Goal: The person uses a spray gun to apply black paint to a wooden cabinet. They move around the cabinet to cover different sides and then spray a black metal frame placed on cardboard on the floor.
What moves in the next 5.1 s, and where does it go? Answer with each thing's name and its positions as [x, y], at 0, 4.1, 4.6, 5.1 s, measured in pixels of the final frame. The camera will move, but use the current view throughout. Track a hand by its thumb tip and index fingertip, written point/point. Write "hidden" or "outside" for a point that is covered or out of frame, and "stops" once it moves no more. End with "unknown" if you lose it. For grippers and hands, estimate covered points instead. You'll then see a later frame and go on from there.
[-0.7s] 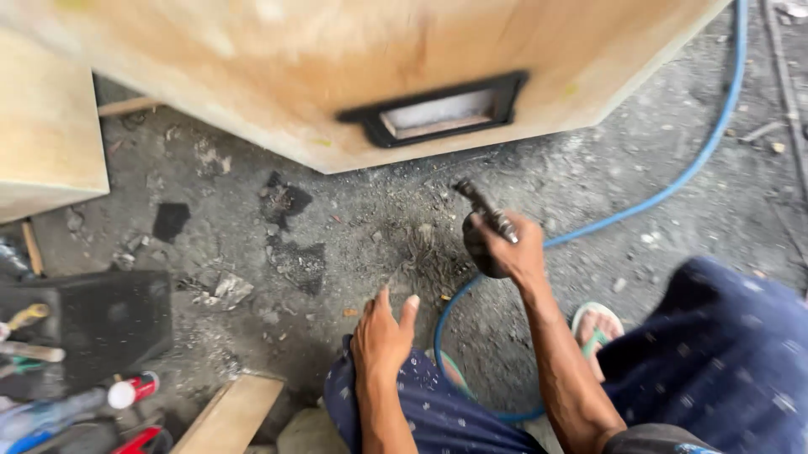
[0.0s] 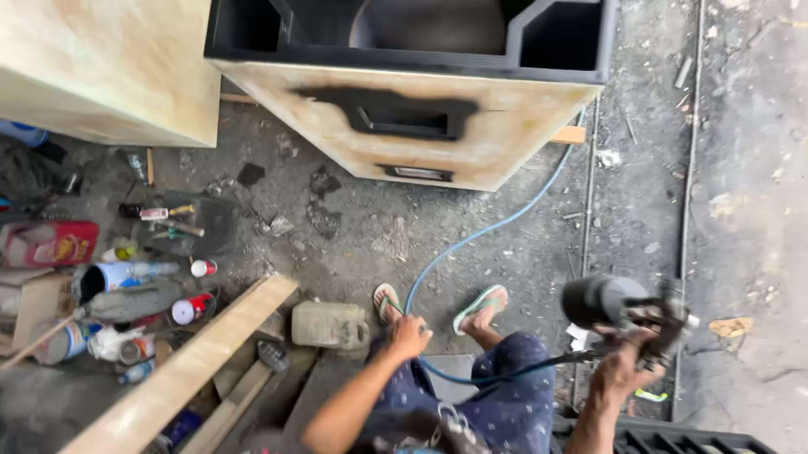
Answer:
metal spray gun with black paint cup: [627, 315] hidden hidden outside
blue air hose: [461, 243] outside outside outside
left hand: [430, 332]/[423, 327] outside outside outside

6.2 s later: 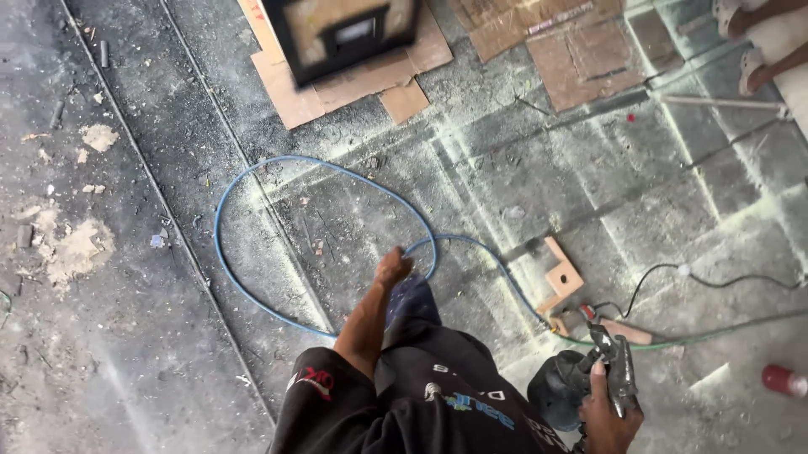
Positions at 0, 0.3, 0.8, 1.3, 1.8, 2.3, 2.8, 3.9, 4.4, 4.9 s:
metal spray gun with black paint cup: [587, 376] [613, 317] [623, 170] [406, 99] [334, 89] [330, 96] [325, 89] [364, 66] [382, 56] [338, 80]
blue air hose: [259, 165] [276, 178] [298, 183] [289, 128] [301, 146] [308, 159] [309, 159] [325, 156] [332, 155] [323, 150]
left hand: [406, 262]/[404, 258] [356, 299]/[353, 304] [421, 328]/[410, 327] [362, 223]/[356, 226] [379, 179]/[369, 179] [387, 167]/[383, 177] [365, 164]/[367, 166] [366, 162]/[365, 160] [364, 161]/[365, 163] [360, 162]/[360, 166]
right hand: [600, 369]/[592, 382] [624, 308]/[624, 324] [623, 156]/[625, 176] [409, 97]/[414, 100] [334, 89]/[335, 87] [333, 91]/[332, 96] [327, 82]/[324, 84] unknown

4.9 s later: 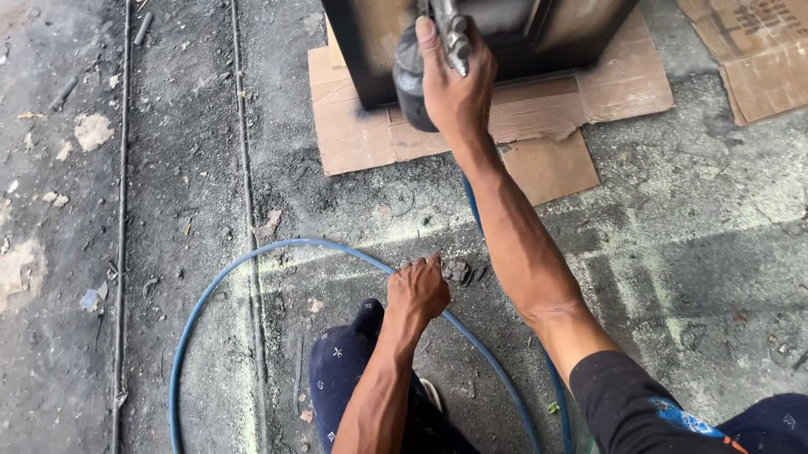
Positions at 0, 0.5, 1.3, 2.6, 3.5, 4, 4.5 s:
metal spray gun with black paint cup: [424, 53] [408, 65] [589, 25] [563, 19] [384, 73] [441, 58] [543, 42]
blue air hose: [328, 245] [331, 239] [385, 245] [357, 250] [305, 252] [325, 248] [358, 250]
left hand: [433, 270]/[432, 274] [432, 267]/[429, 277] [441, 268]/[440, 273] [431, 268]/[434, 258] [421, 265]/[417, 270] [425, 261]/[423, 268] [434, 260]/[430, 263]
right hand: [424, 28]/[428, 26] [411, 44]/[405, 50] outside/[598, 18] outside [386, 50]/[383, 49] [444, 31]/[445, 32] [560, 3]/[559, 16]

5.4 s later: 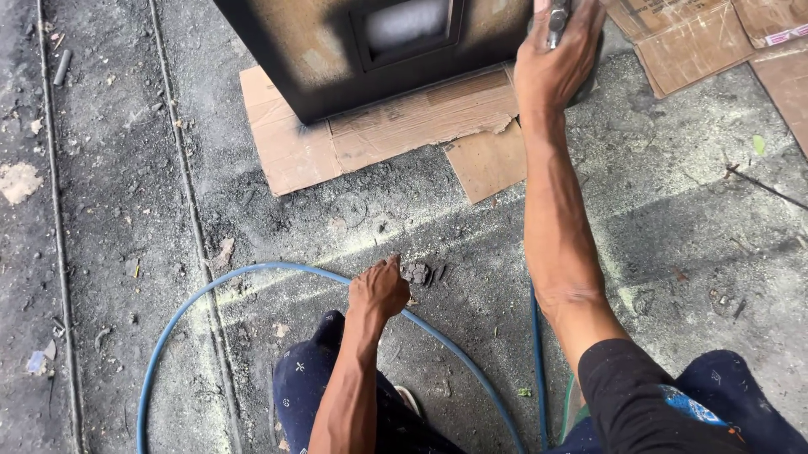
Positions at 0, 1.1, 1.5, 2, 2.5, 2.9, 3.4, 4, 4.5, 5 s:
metal spray gun with black paint cup: [559, 28] [325, 100] [308, 117] [389, 79] [509, 34] [561, 29] [529, 45] [417, 72] [319, 102] [349, 88]
blue air hose: [309, 270] [248, 281] [249, 279] [282, 275] [315, 270] [319, 269] [313, 269] [280, 273] [247, 276] [261, 276]
left hand: [392, 271]/[392, 267] [378, 273]/[378, 267] [374, 274]/[373, 263] [380, 277]/[381, 275] [381, 277]/[386, 263] [387, 276]/[392, 264] [385, 277]/[388, 262] [381, 273]/[381, 269] [372, 278]/[373, 268] [376, 273]/[376, 275]
right hand: [545, 1]/outside [317, 77]/[327, 70] [319, 83]/[324, 112] [398, 50]/[401, 71] [521, 5]/[521, 25] [567, 2]/[575, 11] [525, 17]/[540, 29] [408, 47]/[429, 57] [308, 84]/[325, 83] [353, 60]/[358, 79]

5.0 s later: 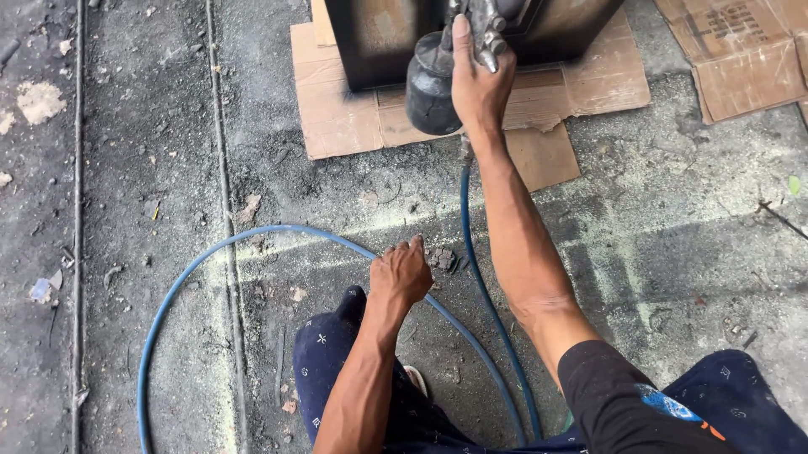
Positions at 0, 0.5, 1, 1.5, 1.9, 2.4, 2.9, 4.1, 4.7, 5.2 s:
metal spray gun with black paint cup: [444, 55] [590, 35] [664, 41] [636, 38] [522, 51] [401, 77] [458, 65] [643, 61] [575, 57] [473, 65]
blue air hose: [318, 233] [361, 235] [373, 237] [372, 235] [346, 233] [318, 231] [328, 232] [364, 234] [349, 233] [320, 235]
left hand: [418, 251]/[415, 253] [419, 253]/[422, 239] [422, 251]/[424, 237] [423, 250]/[424, 248] [418, 246]/[417, 251] [410, 251]/[410, 255] [410, 252]/[409, 251] [417, 246]/[416, 243] [413, 247]/[413, 248] [406, 249]/[406, 247]
right hand: [460, 25]/[453, 48] outside/[620, 14] outside/[716, 9] outside [536, 21]/[535, 24] [409, 51]/[408, 52] [470, 31]/[464, 50] [674, 19]/[689, 16] [597, 27]/[611, 21] [476, 37]/[492, 36]

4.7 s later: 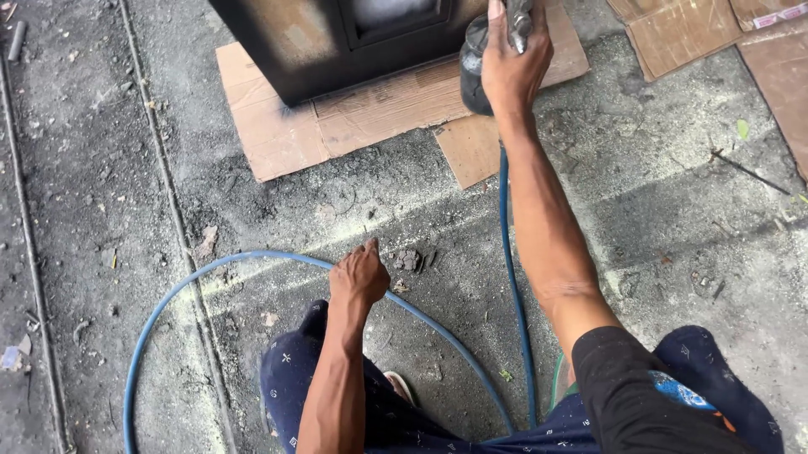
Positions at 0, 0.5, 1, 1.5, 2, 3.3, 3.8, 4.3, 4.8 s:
metal spray gun with black paint cup: [485, 43] [380, 69] [298, 104] [331, 93] [430, 61] [496, 60] [401, 82] [320, 109] [365, 96]
blue air hose: [293, 256] [260, 264] [242, 264] [255, 258] [288, 253] [308, 253] [273, 257] [267, 256] [275, 254]
left hand: [369, 255]/[371, 256] [360, 260]/[362, 256] [353, 266]/[353, 255] [358, 262]/[358, 252] [365, 267]/[365, 250] [370, 254]/[369, 239] stops
right hand: [497, 10]/[512, 1] [372, 41]/[394, 36] [292, 79]/[299, 70] [331, 66]/[340, 80] [441, 24]/[446, 60] [499, 29]/[525, 17] [397, 54]/[412, 58] [317, 93]/[326, 97] [370, 71]/[371, 74]

